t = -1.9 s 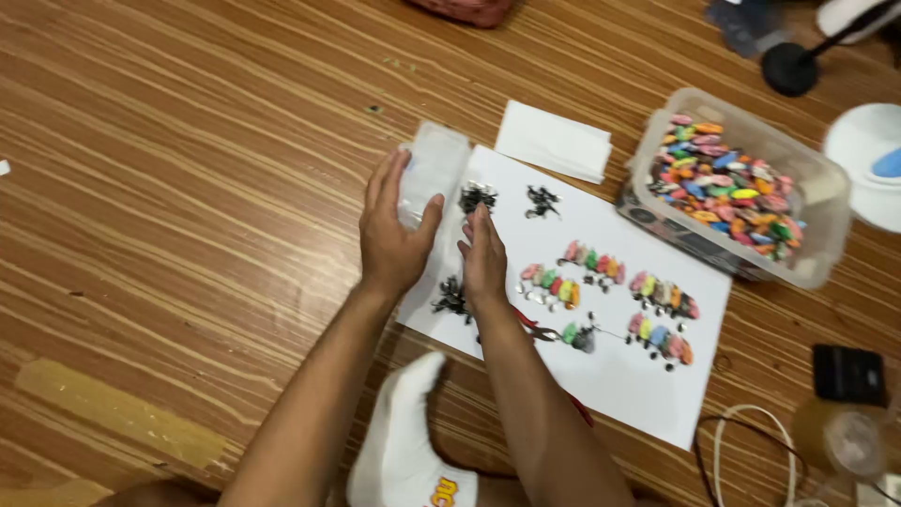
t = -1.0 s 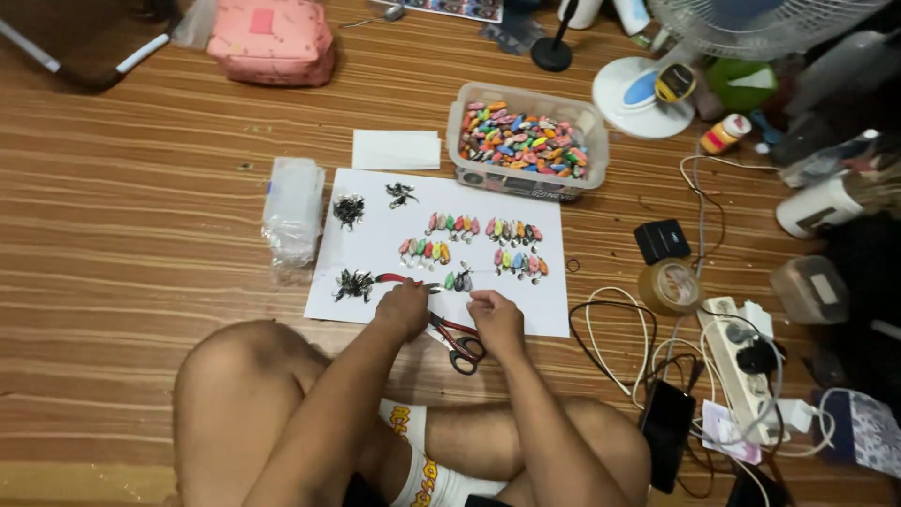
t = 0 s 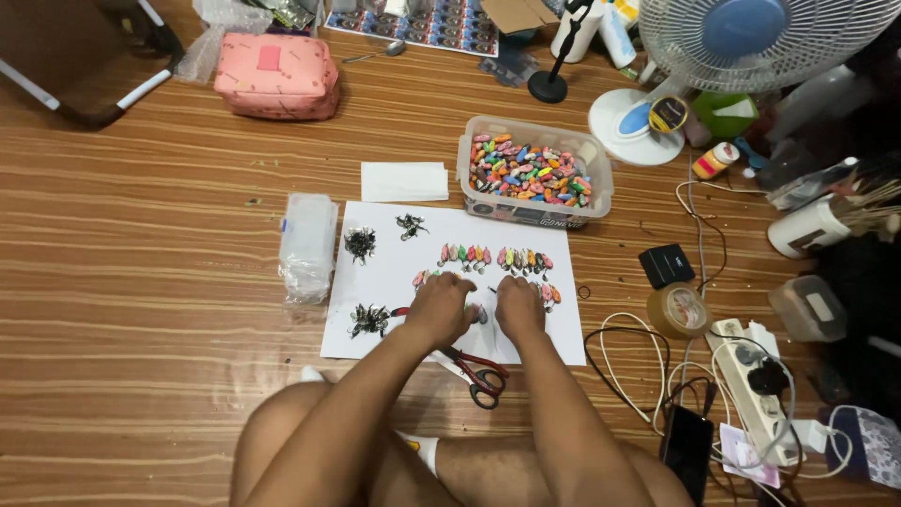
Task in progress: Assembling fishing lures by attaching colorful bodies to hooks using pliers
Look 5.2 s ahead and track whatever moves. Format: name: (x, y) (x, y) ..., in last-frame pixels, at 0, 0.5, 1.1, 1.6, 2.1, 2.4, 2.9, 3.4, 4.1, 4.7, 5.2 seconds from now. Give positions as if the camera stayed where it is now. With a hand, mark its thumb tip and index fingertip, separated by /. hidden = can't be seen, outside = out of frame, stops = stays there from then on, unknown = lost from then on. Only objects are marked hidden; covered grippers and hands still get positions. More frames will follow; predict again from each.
thin wire with fishing hook: (494, 290) (513, 235) (507, 183) (501, 167) (502, 171) (500, 184) (530, 168) (533, 171) (535, 182) (539, 185) (548, 190)
left hand: (472, 308)/(472, 290) (499, 263)/(504, 251) (477, 249)/(479, 245) (479, 248)/(483, 246) (483, 250)/(485, 247) (470, 252)/(472, 241) (486, 255)/(490, 253) (494, 259)/(502, 255) (501, 279)/(507, 274) (491, 260)/(496, 256) (504, 230)/(494, 214)
right hand: (502, 294)/(505, 296) (512, 270)/(507, 266) (487, 275)/(490, 266) (498, 261)/(497, 261) (491, 260)/(490, 261) (500, 265)/(487, 261) (524, 228)/(514, 225) (537, 229)/(529, 224) (541, 232)/(532, 225) (548, 231)/(537, 222) (549, 230)/(543, 224)

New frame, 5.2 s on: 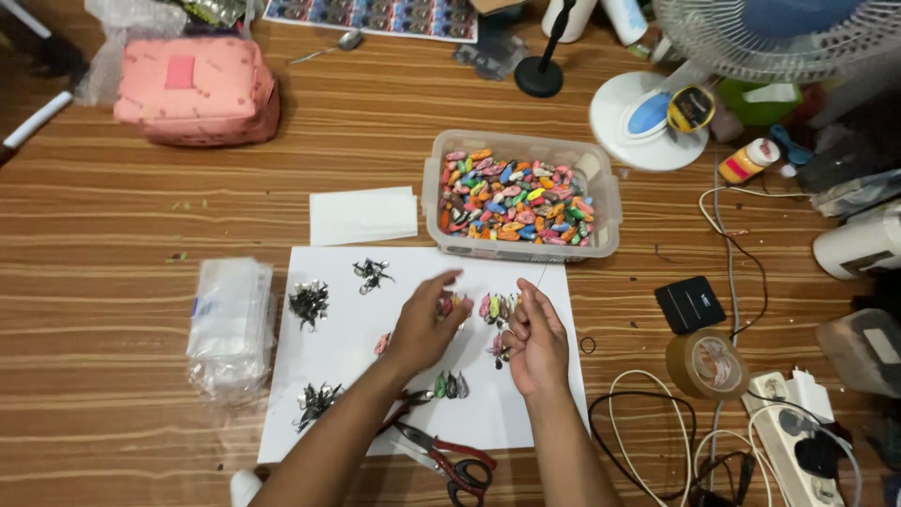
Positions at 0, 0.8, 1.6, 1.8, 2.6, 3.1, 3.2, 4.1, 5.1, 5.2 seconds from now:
clear tub of colorful lure bodies: (521, 196) (506, 196) (506, 203) stops
thin wire with fishing hook: (521, 307) (539, 302) (542, 295) (541, 297) (543, 299) (542, 299) (543, 299) (555, 305) stops
left hand: (473, 303)/(460, 274) (435, 248)/(442, 248) (482, 277)/(476, 267) (481, 280)/(483, 264) (467, 270)/(481, 263) (502, 257)/(499, 243) (533, 248)/(535, 232) (522, 257)/(512, 223) (460, 231)/(462, 229) (458, 226)/(462, 223)
right hand: (530, 294)/(523, 280) (557, 279)/(555, 269) (553, 274)/(551, 261) (553, 277)/(554, 263) (559, 279)/(558, 262) (556, 278)/(556, 261) (560, 275)/(554, 260) (573, 276)/(570, 261) stops

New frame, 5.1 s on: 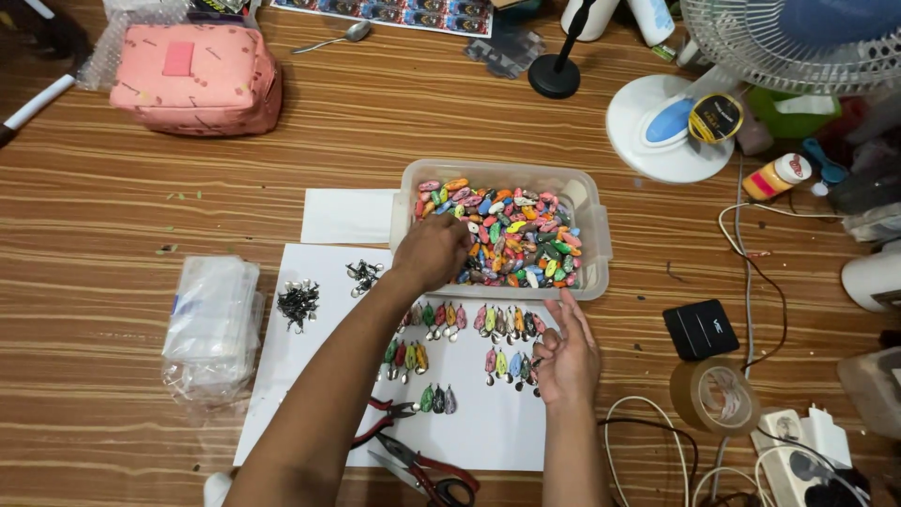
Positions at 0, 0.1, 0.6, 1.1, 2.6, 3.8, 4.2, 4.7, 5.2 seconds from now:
thin wire with fishing hook: (546, 345) (546, 344) (546, 327) (543, 333) (470, 391) (482, 389) (481, 385) (498, 421) (498, 421)
pink lure body: hidden hidden hidden hidden (447, 386) (468, 386) (450, 361) (426, 374) (418, 378)
left hand: (458, 252)/(461, 250) (456, 247)/(462, 243) (463, 214)/(464, 188) (471, 215)/(463, 219) (450, 405)/(456, 377) (465, 412)/(471, 391) (450, 381)/(454, 352) (424, 386)/(432, 357) (416, 396)/(423, 363)
right hand: (570, 309)/(569, 292) (569, 308)/(569, 291) (561, 305)/(560, 286) (557, 306)/(552, 285) (469, 404)/(468, 375) (478, 398)/(469, 384) (489, 384)/(472, 372) (450, 461)/(457, 466) (439, 471)/(442, 450)

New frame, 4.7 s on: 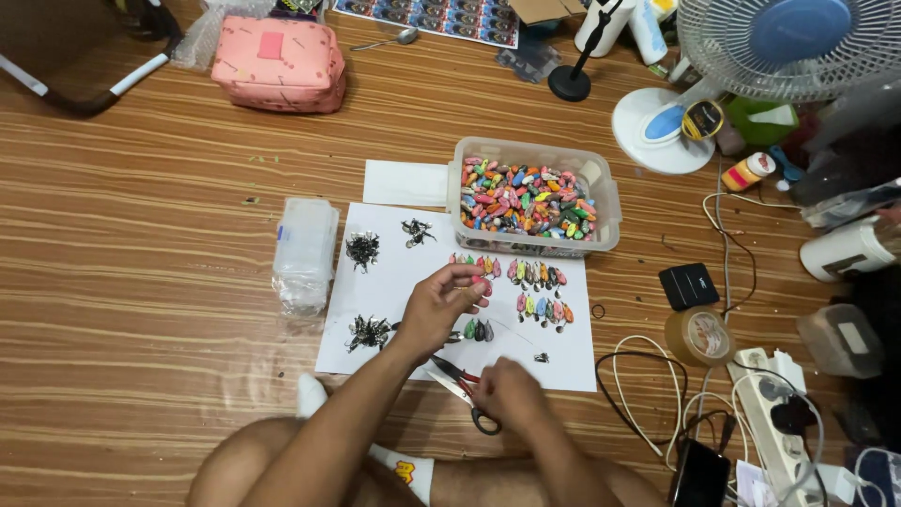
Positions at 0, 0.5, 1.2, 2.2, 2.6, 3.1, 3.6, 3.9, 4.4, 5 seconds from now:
pink lure body: (481, 286) (474, 290) (474, 293) (466, 290) (463, 290) (466, 285) (490, 280) (487, 260) (486, 231) (478, 221)
black-handled scissors: (473, 407) (473, 407) (490, 397) (470, 414) (451, 390) (485, 336) (512, 291) (515, 264) (549, 260) (515, 302)
red-handled needle-nose pliers: (459, 376) (460, 374) (475, 373) (480, 380) stops
left hand: (482, 291)/(485, 276) (473, 303)/(478, 280) (471, 308)/(474, 285) (468, 303)/(468, 281) (473, 301)/(471, 278) (470, 295)/(470, 276) (489, 269)/(495, 262) (485, 250)/(490, 244) (481, 237)/(486, 224) (468, 222)/(481, 202)
right hand: (481, 391)/(487, 396) (470, 403)/(472, 386) (459, 389)/(462, 374) (465, 372)/(457, 360) (444, 374)/(453, 359) (498, 307)/(486, 294) (504, 288)/(507, 282) (502, 298)/(520, 295) (531, 298)/(516, 306) (518, 337)/(502, 349)

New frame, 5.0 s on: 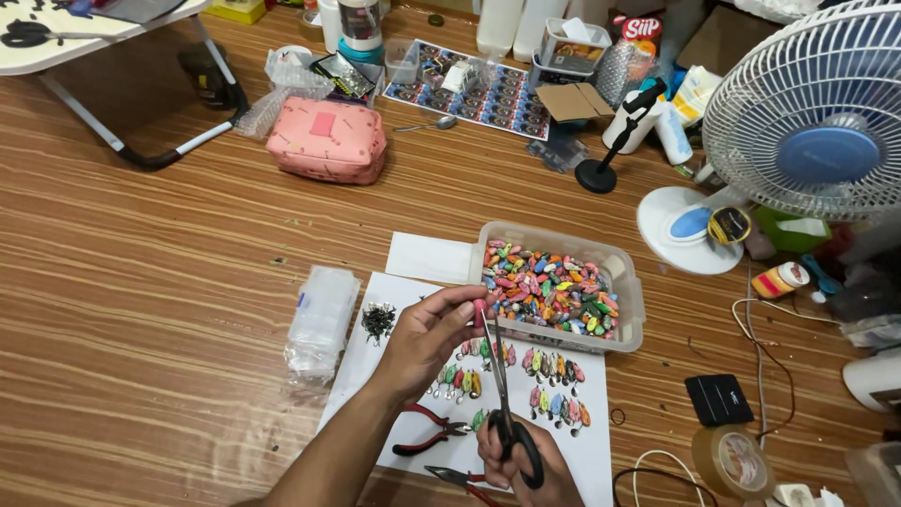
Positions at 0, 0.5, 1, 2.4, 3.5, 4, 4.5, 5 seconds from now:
pink lure body: (479, 311) (475, 318) (467, 324) (513, 384) (510, 383) (529, 361) (544, 384) (526, 369)
black-handled scissors: (505, 417) (508, 418) (522, 429) (539, 411) (535, 412) (574, 392) (586, 367) (567, 380)
left hand: (467, 312)/(483, 291) (469, 317)/(482, 299) (464, 313)/(470, 303) (509, 392)/(510, 373) (508, 391)/(509, 367) (525, 384)/(530, 350) (541, 402)/(547, 379) (518, 392)/(520, 372)
right hand: (516, 444)/(499, 452) (519, 445)/(502, 454) (545, 463)/(523, 475) (524, 462)/(561, 450) (514, 458)/(554, 462) (560, 418)/(553, 407) (566, 407)/(585, 368) (551, 403)/(551, 397)

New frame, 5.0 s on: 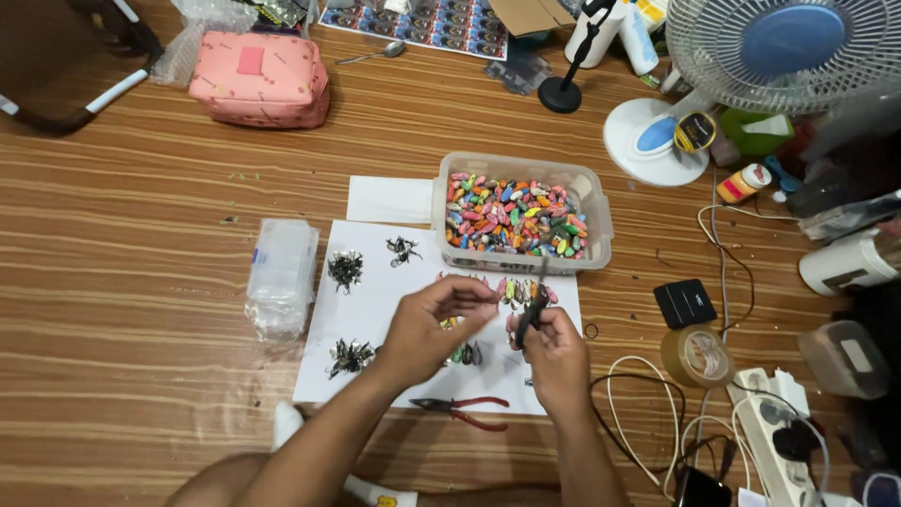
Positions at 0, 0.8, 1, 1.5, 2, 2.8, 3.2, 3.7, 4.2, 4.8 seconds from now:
thin wire with fishing hook: hidden hidden (508, 357) (510, 337) (498, 335) (507, 345) stops
pink lure body: (496, 296) (453, 292) (455, 292) (463, 296) (476, 297) (502, 321) stops
black-handled scissors: (536, 303) (429, 403) stops
left hand: (489, 319)/(489, 300) (456, 303)/(452, 281) (457, 302)/(454, 281) (454, 297)/(461, 277) (461, 297)/(482, 278) (486, 315)/(509, 305) (485, 315)/(507, 304) (491, 320)/(510, 311) stops
right hand: (523, 328)/(524, 322) (485, 366)/(488, 356) (501, 362)/(506, 351) (507, 342)/(508, 345) (503, 346)/(509, 336) (508, 356)/(514, 344) stops

